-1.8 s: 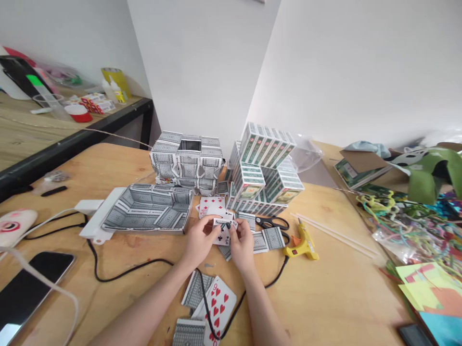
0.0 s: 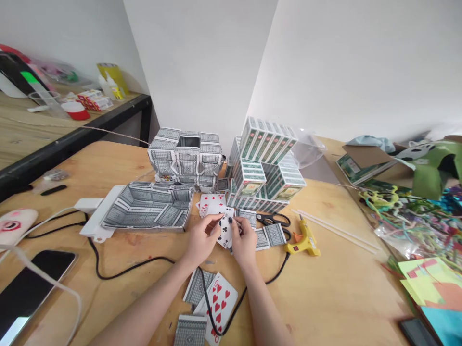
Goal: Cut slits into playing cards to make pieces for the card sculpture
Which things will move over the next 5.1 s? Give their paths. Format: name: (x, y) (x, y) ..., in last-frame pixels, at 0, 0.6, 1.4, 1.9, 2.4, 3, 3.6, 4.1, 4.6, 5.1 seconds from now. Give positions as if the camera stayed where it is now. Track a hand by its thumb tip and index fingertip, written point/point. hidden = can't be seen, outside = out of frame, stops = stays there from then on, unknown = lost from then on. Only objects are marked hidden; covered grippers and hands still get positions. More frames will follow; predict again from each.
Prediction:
black-suit playing card with folded edges: (227, 230) (225, 232) (228, 232) (226, 231) (224, 232) (226, 230) (224, 235) (241, 222) (231, 223) (228, 223)
left hand: (219, 227)/(224, 216) (219, 226)/(220, 221) (221, 231)/(226, 223) (217, 229)/(223, 221) (219, 225)/(223, 219) (221, 222)/(222, 222) (224, 222)/(230, 225) (222, 228)/(223, 223) (226, 236)/(224, 233) (225, 236)/(225, 235)
right hand: (235, 222)/(231, 223) (232, 225)/(229, 220) (238, 223)/(233, 223) (236, 223)/(230, 219) (237, 221)/(230, 217) (234, 222)/(230, 218) (232, 224)/(227, 222) (253, 218)/(249, 216) (239, 219)/(238, 220) (236, 220)/(232, 220)

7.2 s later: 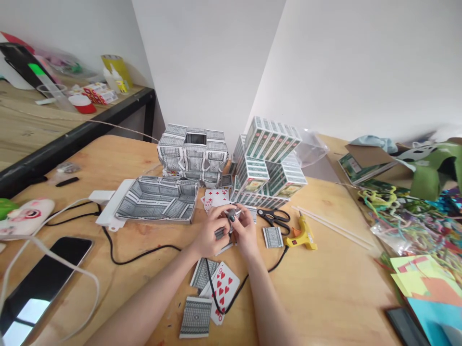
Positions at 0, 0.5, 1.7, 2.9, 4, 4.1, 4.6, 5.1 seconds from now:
left hand: (227, 234)/(226, 237) (230, 221)/(229, 221) (221, 221)/(232, 207) stops
right hand: (234, 218)/(238, 205) (227, 226)/(240, 204) (236, 216)/(232, 212) (236, 216)/(233, 213) (235, 216)/(229, 211) (235, 216)/(229, 212) (234, 216)/(229, 214) (234, 216)/(230, 216)

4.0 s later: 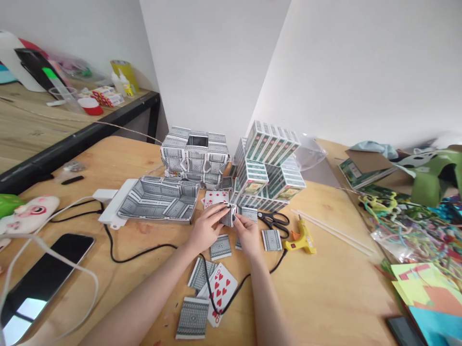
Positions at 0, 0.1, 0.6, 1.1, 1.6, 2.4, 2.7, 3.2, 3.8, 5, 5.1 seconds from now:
black-suit playing card with folded edges: (230, 215) (230, 215) (229, 216) (229, 216) (230, 214) (229, 214) (229, 214) (225, 215) (223, 222) stops
left hand: (220, 223)/(231, 210) (220, 223)/(231, 210) (219, 223)/(231, 209) (220, 223)/(232, 211) (220, 221)/(230, 208) (219, 221)/(229, 208) (219, 221)/(229, 208) (219, 222)/(228, 207) (220, 215)/(221, 214) (221, 216)/(217, 228) (221, 216)/(217, 227)
right hand: (234, 218)/(229, 213) (234, 218)/(228, 214) (234, 218)/(228, 215) (234, 217)/(229, 217) (234, 218)/(231, 213) (234, 217)/(230, 218) (237, 216)/(231, 216) (230, 221)/(229, 218) (228, 218)/(227, 223) (232, 218)/(229, 231) (232, 218)/(231, 232)

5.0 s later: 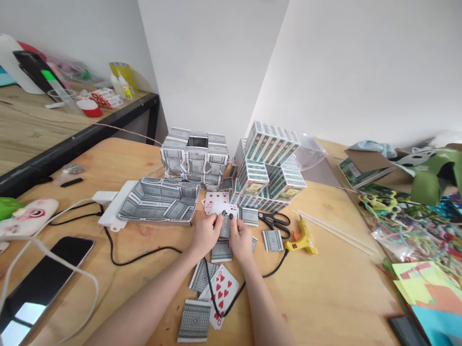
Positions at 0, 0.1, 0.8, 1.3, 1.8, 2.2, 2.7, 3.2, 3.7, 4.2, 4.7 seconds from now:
black-suit playing card with folded edges: (225, 226) (225, 226) (251, 215) (248, 215) (249, 215) stops
three of clubs card: (228, 210) (228, 210) (229, 213) (228, 206) (236, 213) (249, 213) (234, 216) (239, 211) stops
left hand: (222, 217)/(218, 229) (222, 217)/(218, 228) (225, 221)/(226, 208) (215, 219)/(223, 208) (226, 226)/(229, 209) (223, 220)/(228, 213) (222, 223)/(231, 211) (219, 218)/(222, 203) (224, 217)/(224, 213) (223, 215)/(225, 217) (222, 215)/(224, 216)
right hand: (233, 219)/(230, 232) (233, 219)/(232, 232) (255, 219)/(263, 212) (251, 218)/(255, 214) (248, 218)/(246, 216) (261, 220)/(265, 216) (237, 221)/(239, 212) (237, 219)/(235, 217) stops

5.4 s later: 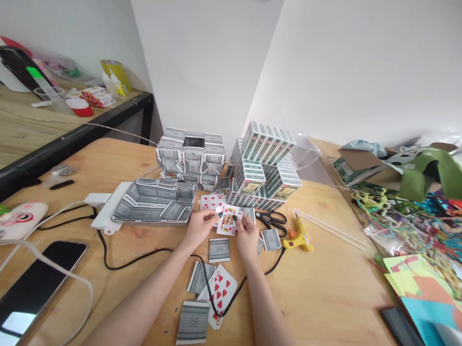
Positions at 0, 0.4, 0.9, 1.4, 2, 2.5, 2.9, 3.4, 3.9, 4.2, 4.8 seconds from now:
left hand: (220, 216)/(223, 217) (220, 216)/(223, 216) (220, 216)/(222, 216) (221, 216)/(223, 217) (222, 219)/(225, 218) (225, 219)/(227, 215) (225, 219)/(225, 216) (224, 219)/(223, 218) (223, 217)/(219, 222) (220, 214)/(215, 222) (218, 212)/(216, 224)
right hand: (237, 218)/(234, 213) (237, 218)/(234, 214) (236, 218)/(232, 216) (235, 219)/(233, 218) (237, 219)/(235, 219) (235, 220)/(234, 220) (236, 220)/(235, 222) (235, 220)/(235, 224) (234, 220)/(234, 222) (231, 221)/(232, 225) (235, 219)/(233, 220)

